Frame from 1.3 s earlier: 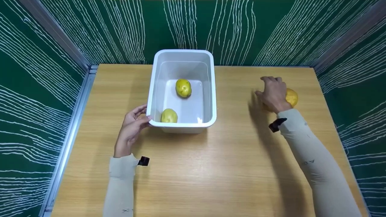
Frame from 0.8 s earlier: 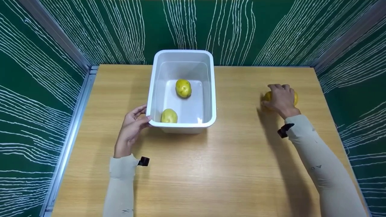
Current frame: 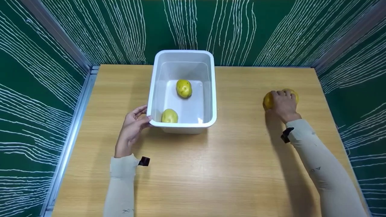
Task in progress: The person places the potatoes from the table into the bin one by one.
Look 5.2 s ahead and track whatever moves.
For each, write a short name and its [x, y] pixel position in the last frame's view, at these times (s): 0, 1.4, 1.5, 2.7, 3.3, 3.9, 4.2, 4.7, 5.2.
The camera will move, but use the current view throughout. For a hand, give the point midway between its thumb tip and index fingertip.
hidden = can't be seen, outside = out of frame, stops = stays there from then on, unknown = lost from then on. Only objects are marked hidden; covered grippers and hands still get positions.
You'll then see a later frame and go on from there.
small orange-yellow potato: [271, 101] [261, 76] [258, 74] [228, 64] [213, 61] [195, 64] [188, 65] [183, 68] [177, 73]
right hand: [277, 101] [266, 76] [264, 75] [234, 64] [219, 61] [201, 64] [195, 65] [189, 68] [183, 74]

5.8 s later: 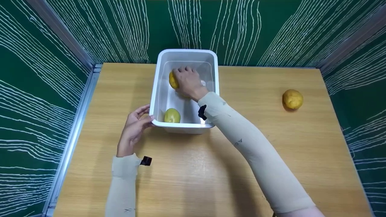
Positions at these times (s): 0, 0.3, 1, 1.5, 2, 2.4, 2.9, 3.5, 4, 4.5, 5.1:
small orange-yellow potato: [176, 79] [175, 81] [171, 83] [172, 96] stops
right hand: [182, 79] [181, 81] [177, 83] [179, 82] [194, 70] [210, 63] [232, 65] [261, 78] [276, 85] [289, 93] [297, 99]

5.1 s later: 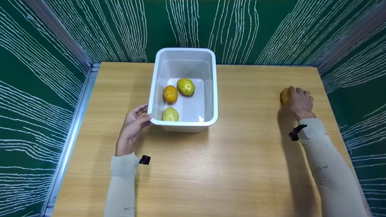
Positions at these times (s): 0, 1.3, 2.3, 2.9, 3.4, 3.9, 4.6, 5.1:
large golden-brown potato: [289, 96] [287, 94] [266, 76] [250, 68] [235, 62] [219, 55] [198, 60] [193, 64]
right hand: [295, 97] [292, 93] [273, 76] [257, 67] [242, 61] [225, 54] [205, 59] [198, 65]

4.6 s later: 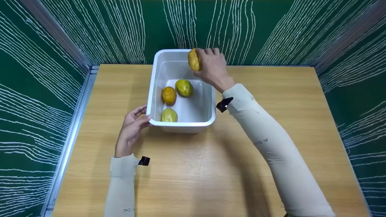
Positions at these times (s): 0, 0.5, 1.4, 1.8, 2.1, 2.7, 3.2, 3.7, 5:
large golden-brown potato: [196, 60] [190, 65] [189, 87] [188, 90] [189, 90] [189, 95] [190, 107] stops
right hand: [203, 60] [196, 65] [197, 87] [197, 89] [197, 91] [198, 97] [197, 96] [198, 88] [232, 76]

